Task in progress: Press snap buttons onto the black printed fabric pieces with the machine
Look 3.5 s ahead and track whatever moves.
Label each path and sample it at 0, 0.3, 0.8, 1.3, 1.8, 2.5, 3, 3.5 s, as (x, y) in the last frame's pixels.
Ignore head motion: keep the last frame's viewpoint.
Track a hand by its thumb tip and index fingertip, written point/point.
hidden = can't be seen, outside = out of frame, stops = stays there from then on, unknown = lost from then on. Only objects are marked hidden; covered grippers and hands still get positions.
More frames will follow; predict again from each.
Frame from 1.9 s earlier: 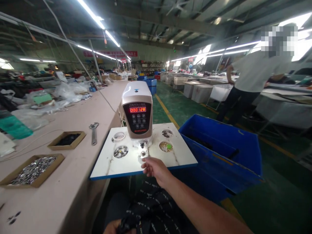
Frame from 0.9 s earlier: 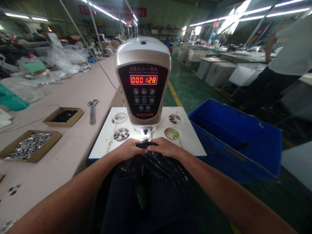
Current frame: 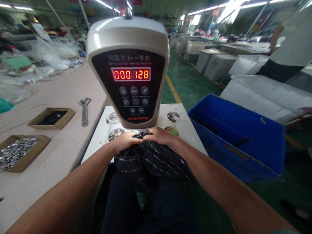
left hand: (144, 142)/(143, 142) (145, 141)/(144, 140) (145, 141)/(143, 141) (144, 141)/(142, 141) (140, 141)/(137, 139) stops

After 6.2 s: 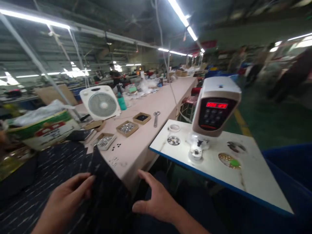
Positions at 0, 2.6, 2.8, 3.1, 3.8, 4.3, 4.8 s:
black printed fabric piece: (102, 192) hidden hidden hidden (51, 200) stops
black printed fabric piece: hidden hidden hidden hidden (170, 191) (166, 191) (163, 195)

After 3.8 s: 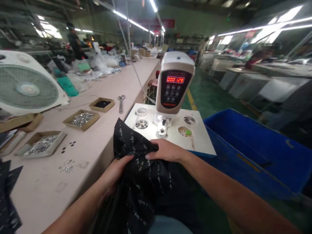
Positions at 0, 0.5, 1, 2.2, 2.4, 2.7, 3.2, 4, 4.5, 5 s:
black printed fabric piece: (141, 172) (137, 174) (135, 180) (129, 174) (130, 178) (140, 171) (137, 170) (140, 217) (147, 231) outside
black snap button cap: (75, 142) (75, 142) (75, 142) (75, 142) (75, 142) (75, 142) (74, 138) (135, 193) (140, 201) (141, 207)
left hand: (136, 156)/(138, 154) (133, 157)/(137, 154) (127, 171)/(131, 161) (118, 184)/(122, 179) (122, 192)/(123, 190) (134, 186)/(133, 187) (134, 185)/(134, 185) (126, 206)/(133, 197) (130, 211)/(135, 207) (133, 212)/(137, 208)
right hand: (146, 158)/(144, 151) (140, 156)/(137, 152) (135, 160)/(133, 154) (104, 138)/(108, 141) (79, 149)/(84, 150) (76, 140)/(76, 140) (75, 138)/(75, 140) (135, 193)/(135, 191) (141, 201)/(141, 199) (143, 209)/(139, 207)

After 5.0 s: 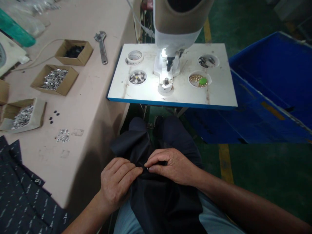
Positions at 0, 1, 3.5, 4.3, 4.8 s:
black printed fabric piece: (156, 192) (154, 194) (155, 155) (142, 175) (139, 171)
right hand: (148, 171)/(144, 169) (147, 168)/(142, 170) (153, 143)/(153, 143) (144, 141)/(145, 143) (138, 138)/(140, 142)

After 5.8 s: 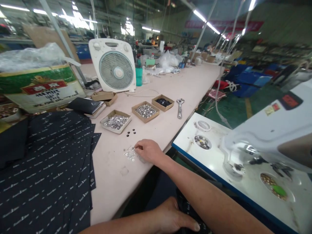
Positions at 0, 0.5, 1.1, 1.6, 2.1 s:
black printed fabric piece: (195, 218) (196, 220) (198, 223) (201, 230) (202, 228)
small silver snap ring: hidden (133, 148) (157, 149) (160, 144) (153, 141)
right hand: (137, 149)/(135, 149) (135, 147)/(135, 149) (157, 144)/(157, 145) (162, 138)/(164, 139) (153, 142)/(152, 143)

